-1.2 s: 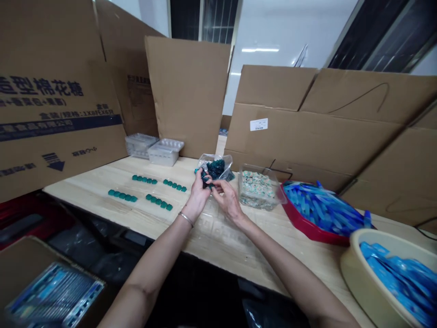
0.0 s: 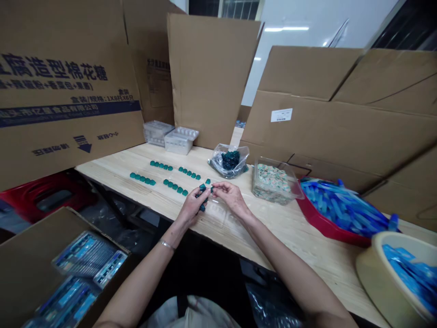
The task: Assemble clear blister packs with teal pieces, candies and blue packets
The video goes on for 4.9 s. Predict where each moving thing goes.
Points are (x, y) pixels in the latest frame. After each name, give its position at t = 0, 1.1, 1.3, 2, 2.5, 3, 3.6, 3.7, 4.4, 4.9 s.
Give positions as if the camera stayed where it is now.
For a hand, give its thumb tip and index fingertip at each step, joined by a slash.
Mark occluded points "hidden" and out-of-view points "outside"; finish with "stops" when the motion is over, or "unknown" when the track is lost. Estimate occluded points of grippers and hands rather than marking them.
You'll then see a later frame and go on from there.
handful of teal pieces: (201, 196) (200, 195) (200, 195) (199, 197) (189, 201) (187, 197) (188, 198) (188, 197) (197, 190) (198, 192)
small teal piece: hidden (209, 192) (211, 192) (210, 193) (221, 184) hidden hidden hidden (204, 180) (204, 180)
left hand: (210, 190)/(210, 192) (207, 191)/(207, 190) (207, 192)/(208, 191) (208, 195)/(207, 193) (199, 195)/(199, 196) (196, 193)/(197, 193) (197, 193)/(197, 194) (197, 193)/(197, 194) (205, 184)/(207, 183) (206, 187)/(208, 190)
right hand: (213, 190)/(212, 185) (214, 196)/(211, 188) (213, 194)/(212, 189) (212, 197)/(210, 191) (220, 186)/(220, 184) (212, 182)/(211, 182) (209, 183)/(211, 185) (209, 183)/(210, 184) (210, 180)/(208, 178) (208, 186)/(206, 183)

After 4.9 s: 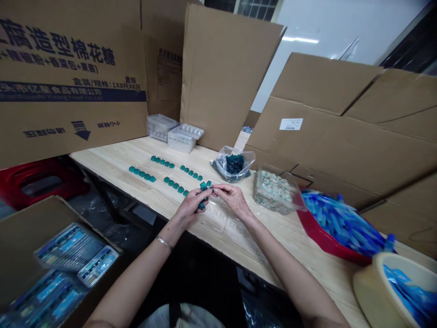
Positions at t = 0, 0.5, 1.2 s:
left hand: (212, 191)/(213, 194) (211, 188)/(209, 194) (207, 179)/(206, 184)

